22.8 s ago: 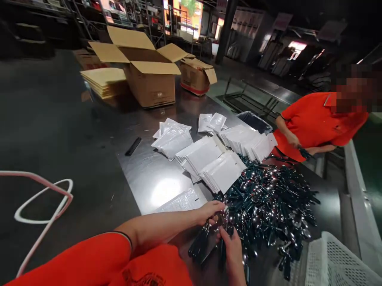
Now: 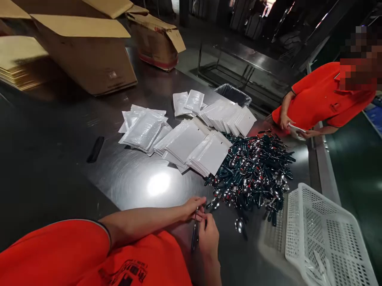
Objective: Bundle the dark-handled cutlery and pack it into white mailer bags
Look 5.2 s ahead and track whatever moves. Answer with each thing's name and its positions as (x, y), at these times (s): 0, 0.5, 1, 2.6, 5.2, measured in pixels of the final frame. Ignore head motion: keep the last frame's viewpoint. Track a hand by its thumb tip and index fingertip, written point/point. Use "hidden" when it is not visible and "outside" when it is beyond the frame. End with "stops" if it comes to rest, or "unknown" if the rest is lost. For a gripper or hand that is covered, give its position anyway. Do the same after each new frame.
bundle of dark-handled cutlery: (196, 229) (191, 225) (186, 225) (180, 222) (180, 198)
left hand: (209, 197)/(203, 203) (203, 202)/(197, 200) (202, 203)/(204, 202) (199, 206)/(200, 204) (180, 187)/(176, 185)
right hand: (203, 218)/(199, 220) (239, 219)/(242, 222) unknown

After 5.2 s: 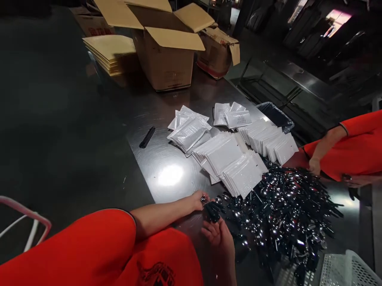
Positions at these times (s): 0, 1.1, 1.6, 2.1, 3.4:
bundle of dark-handled cutlery: (210, 210) (210, 211) (206, 214) (196, 221) (191, 231)
dark-handled spoon: hidden hidden (219, 205) (219, 205) (218, 221)
right hand: (222, 219)/(216, 215) (208, 234)/(210, 220) (208, 228)/(214, 212) (235, 212)/(233, 211) (222, 228)/(221, 233)

